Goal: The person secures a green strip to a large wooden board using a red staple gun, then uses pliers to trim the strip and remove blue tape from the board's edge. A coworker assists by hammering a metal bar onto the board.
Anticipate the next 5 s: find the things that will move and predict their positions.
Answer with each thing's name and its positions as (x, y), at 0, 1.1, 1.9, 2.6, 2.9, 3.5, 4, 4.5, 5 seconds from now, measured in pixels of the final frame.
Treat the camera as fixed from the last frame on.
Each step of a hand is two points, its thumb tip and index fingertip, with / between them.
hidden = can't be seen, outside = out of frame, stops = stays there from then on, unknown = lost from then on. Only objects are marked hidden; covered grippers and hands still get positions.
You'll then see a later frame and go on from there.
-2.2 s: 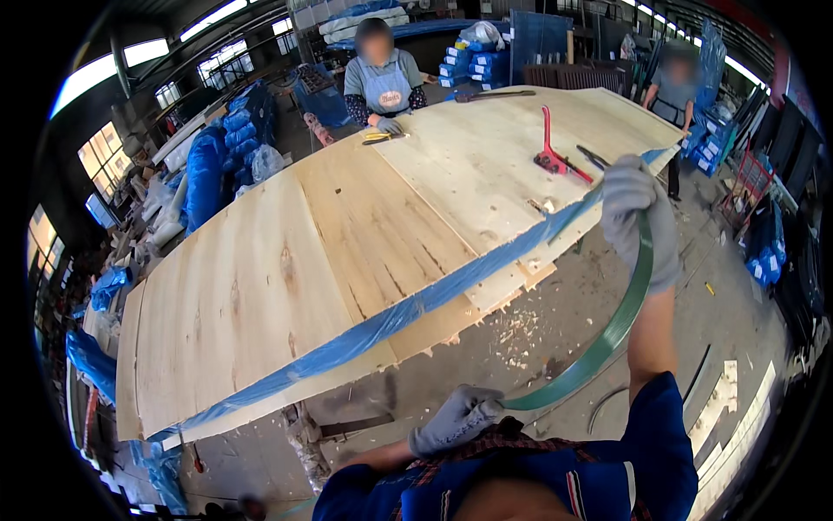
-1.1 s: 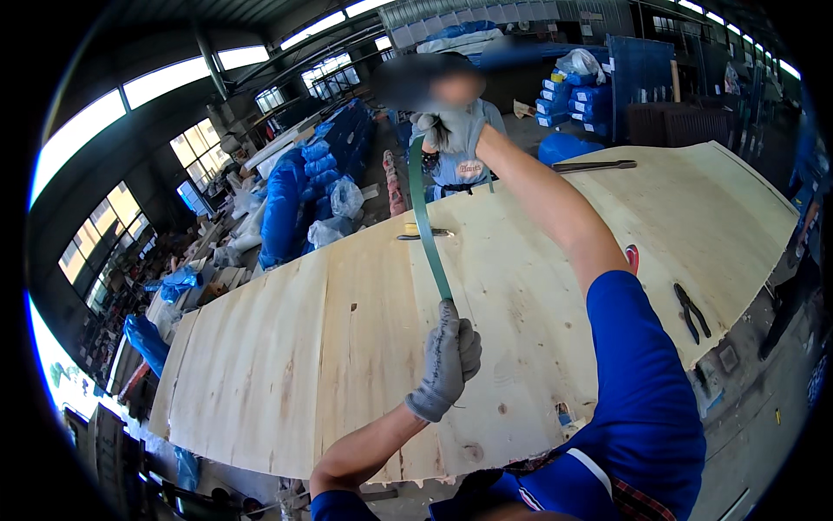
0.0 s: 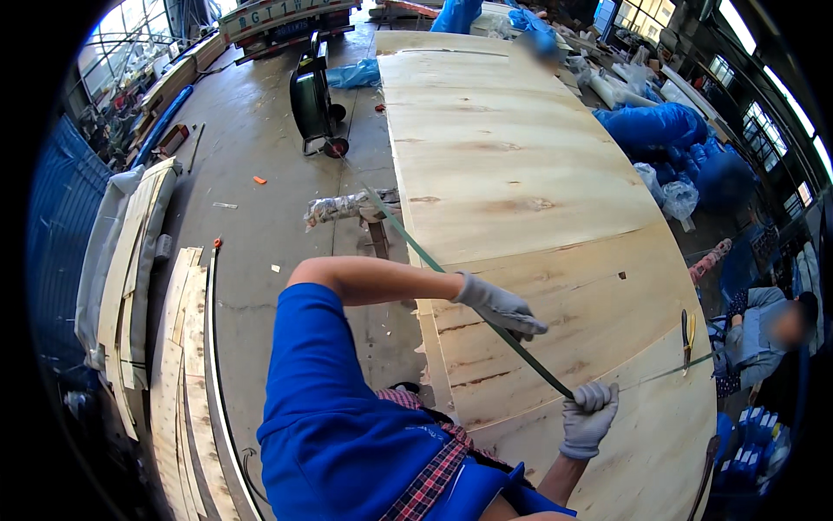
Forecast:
green plastic strap: (534, 362) (468, 425) (471, 402) (383, 329) (288, 347) (366, 444) (357, 452) (334, 510) outside
left hand: (543, 330)/(520, 340) (439, 426)/(418, 418) (409, 375)/(403, 356) (271, 288)/(264, 294) (258, 343)/(253, 344) (312, 482)/(324, 437) (291, 322)/(289, 312) (309, 510)/(297, 487) outside
right hand: (618, 382)/(605, 406) (547, 405)/(525, 395) (598, 441)/(575, 468) (499, 315)/(481, 341) (345, 353)/(356, 301) outside/(332, 514) unknown

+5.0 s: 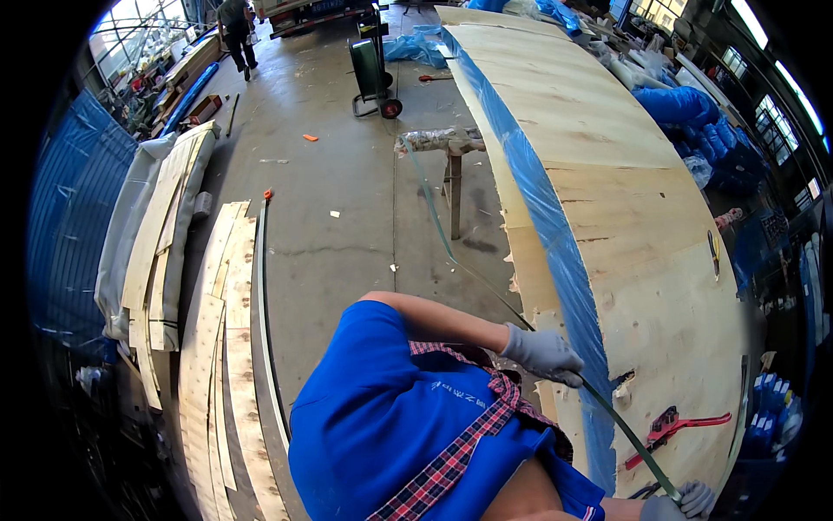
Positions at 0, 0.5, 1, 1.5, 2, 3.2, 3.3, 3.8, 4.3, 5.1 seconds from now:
green plastic strap: (625, 427) (578, 386) (654, 372) (524, 390) (482, 401) (467, 331) (467, 331) (467, 331) (530, 331) (516, 379)
left hand: (571, 384)/(561, 369) (466, 330)/(461, 321) (505, 308)/(514, 302) (503, 346)/(508, 345) (460, 409)/(457, 407) (472, 343)/(474, 335) (474, 337)/(476, 330) (478, 335)/(480, 327) (486, 323)/(489, 322) (549, 274)/(555, 263)
right hand: (711, 510)/(699, 510) (731, 464)/(724, 454) (622, 318)/(603, 318) (449, 351)/(455, 358) (496, 374)/(496, 382) (600, 363)/(607, 378) (597, 363)/(604, 377) (588, 339)/(582, 331) (576, 342)/(572, 340) (528, 370)/(524, 372)

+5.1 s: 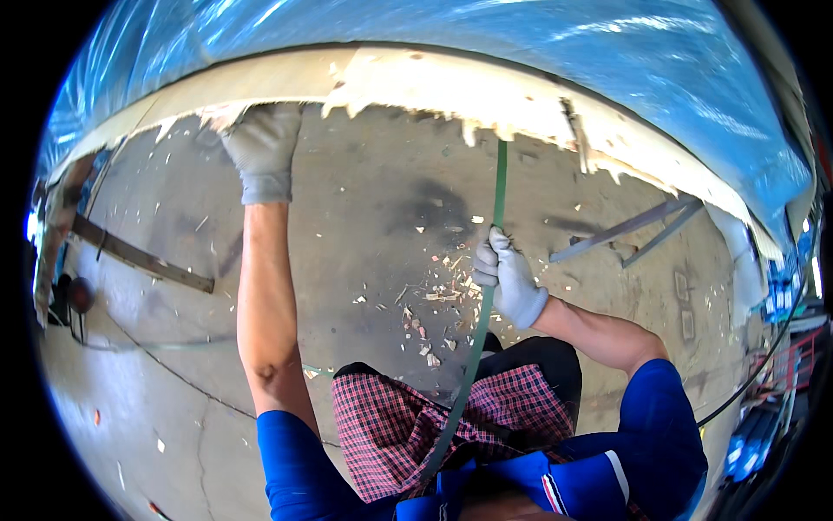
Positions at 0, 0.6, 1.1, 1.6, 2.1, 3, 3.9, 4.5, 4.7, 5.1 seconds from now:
green plastic strap: (492, 267) (549, 268) (593, 197) hidden hidden hidden hidden outside outside outside
left hand: (271, 89)/(255, 67) (288, 105)/(259, 83) (325, 138)/(312, 119) (243, 86)/(285, 77) (243, 135)/(296, 115) (285, 144)/(321, 138) unknown
right hand: (486, 232)/(490, 242) (634, 276)/(632, 293) unknown

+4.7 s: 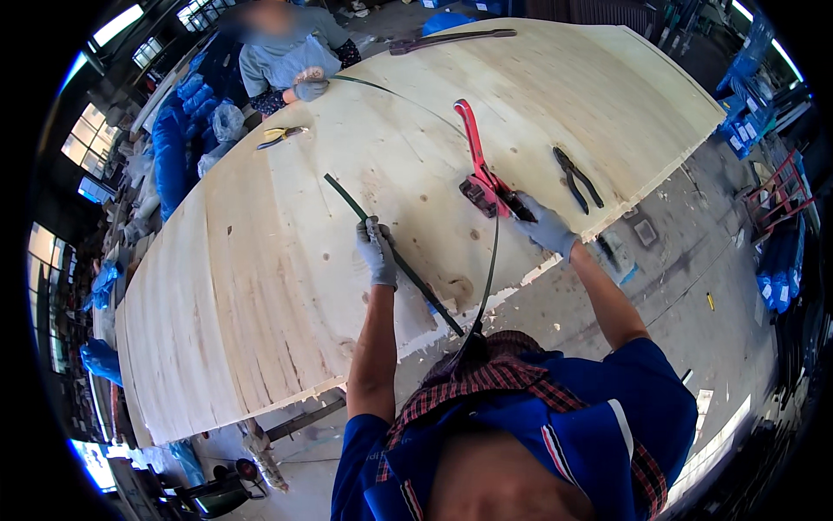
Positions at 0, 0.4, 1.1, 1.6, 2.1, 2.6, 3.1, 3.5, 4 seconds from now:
green plastic strap: (393, 253) (392, 253) (389, 254) (388, 262) (397, 267) (401, 258) (411, 264) (409, 262) (415, 277)
red strap tensioner tool: (492, 193) (525, 146) (409, 159) (394, 231) (386, 239) (406, 237) (429, 240) (430, 245) (414, 254)
left hand: (372, 218)/(379, 220) (369, 221)/(376, 221) (362, 223)/(370, 221) (365, 242)/(368, 234) (372, 242)/(374, 235) (385, 239)/(388, 235) (396, 246)/(400, 248) (400, 245)/(405, 248) (406, 269)/(398, 248)
right hand: (518, 222)/(518, 203) (573, 151)/(553, 132) (457, 204)/(455, 208) (424, 244)/(431, 220) (383, 178)/(376, 209) (418, 238)/(414, 248) (467, 252)/(454, 258) (464, 260)/(453, 263) (435, 271)/(435, 274)

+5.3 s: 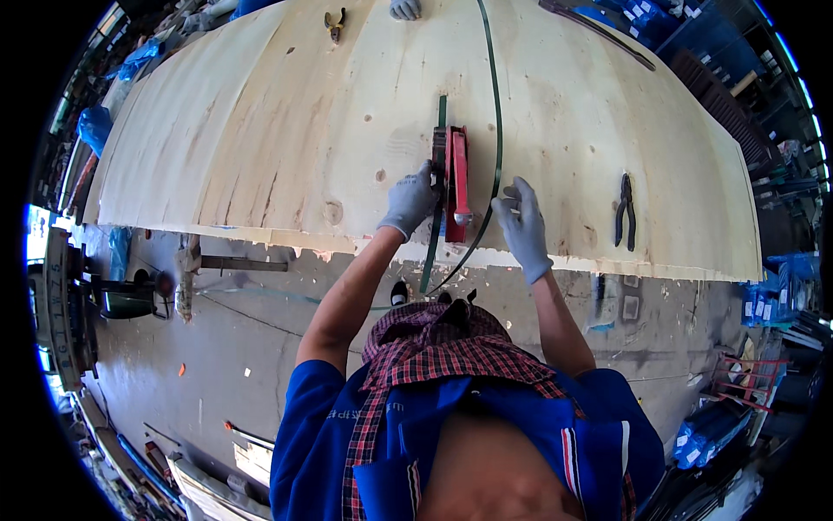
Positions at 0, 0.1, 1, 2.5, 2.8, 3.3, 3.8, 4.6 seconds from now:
green plastic strap: (436, 215) (493, 194) (409, 167) (436, 137) (438, 139) (442, 139) (443, 141) (442, 147)
left hand: (438, 186)/(430, 167) (441, 182)/(432, 163) (410, 160)/(421, 163) (433, 142)/(438, 154) (436, 146)/(436, 159) (440, 144)/(440, 157) stops
right hand: (497, 201)/(513, 183) (489, 196)/(492, 187) (463, 274)/(470, 251) (467, 199)/(466, 213) (476, 172)/(472, 193) (472, 150)/(474, 175) (475, 52)/(486, 81) (453, 190)/(458, 205)

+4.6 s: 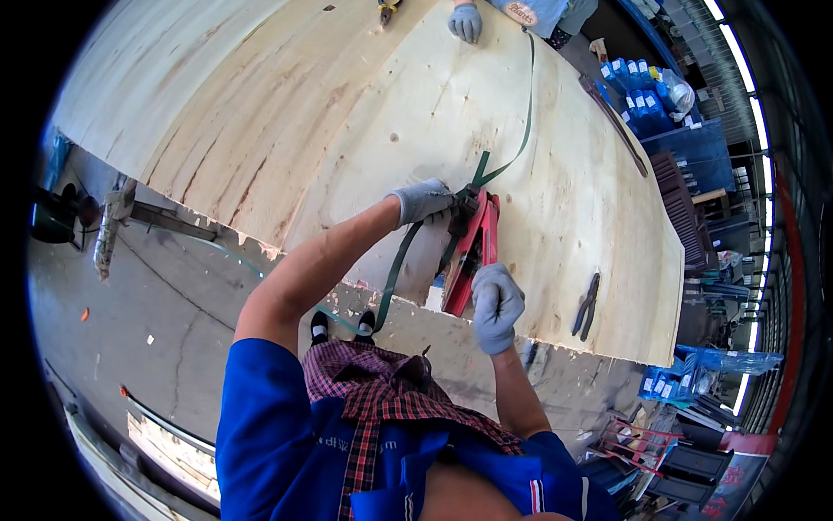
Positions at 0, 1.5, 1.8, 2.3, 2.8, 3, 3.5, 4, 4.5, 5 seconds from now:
green plastic strap: (456, 199) (448, 201) (447, 201) (454, 199) (455, 201) (452, 202) (461, 211) (450, 264) (461, 248) (442, 264)
red strap tensioner tool: (475, 237) (471, 235) (472, 232) (472, 241) (474, 244) (474, 244) (474, 244) (474, 252) (475, 245) (460, 298)
left hand: (458, 201)/(453, 214) (457, 198)/(461, 206) (453, 199)/(457, 207) (460, 199)/(463, 208) (461, 199)/(466, 207) (457, 199)/(464, 207) (471, 201)/(475, 205) (455, 264)/(454, 284) (473, 260)/(471, 273) (469, 243)/(464, 264)
right hand: (487, 279)/(482, 292) (546, 182)/(542, 219) (564, 142)/(557, 176) (547, 207)/(532, 238) (512, 253)/(498, 272) (503, 255)/(491, 276) (482, 269)/(474, 283) (480, 274)/(475, 291) (519, 235)/(517, 242) (492, 266)/(487, 271)

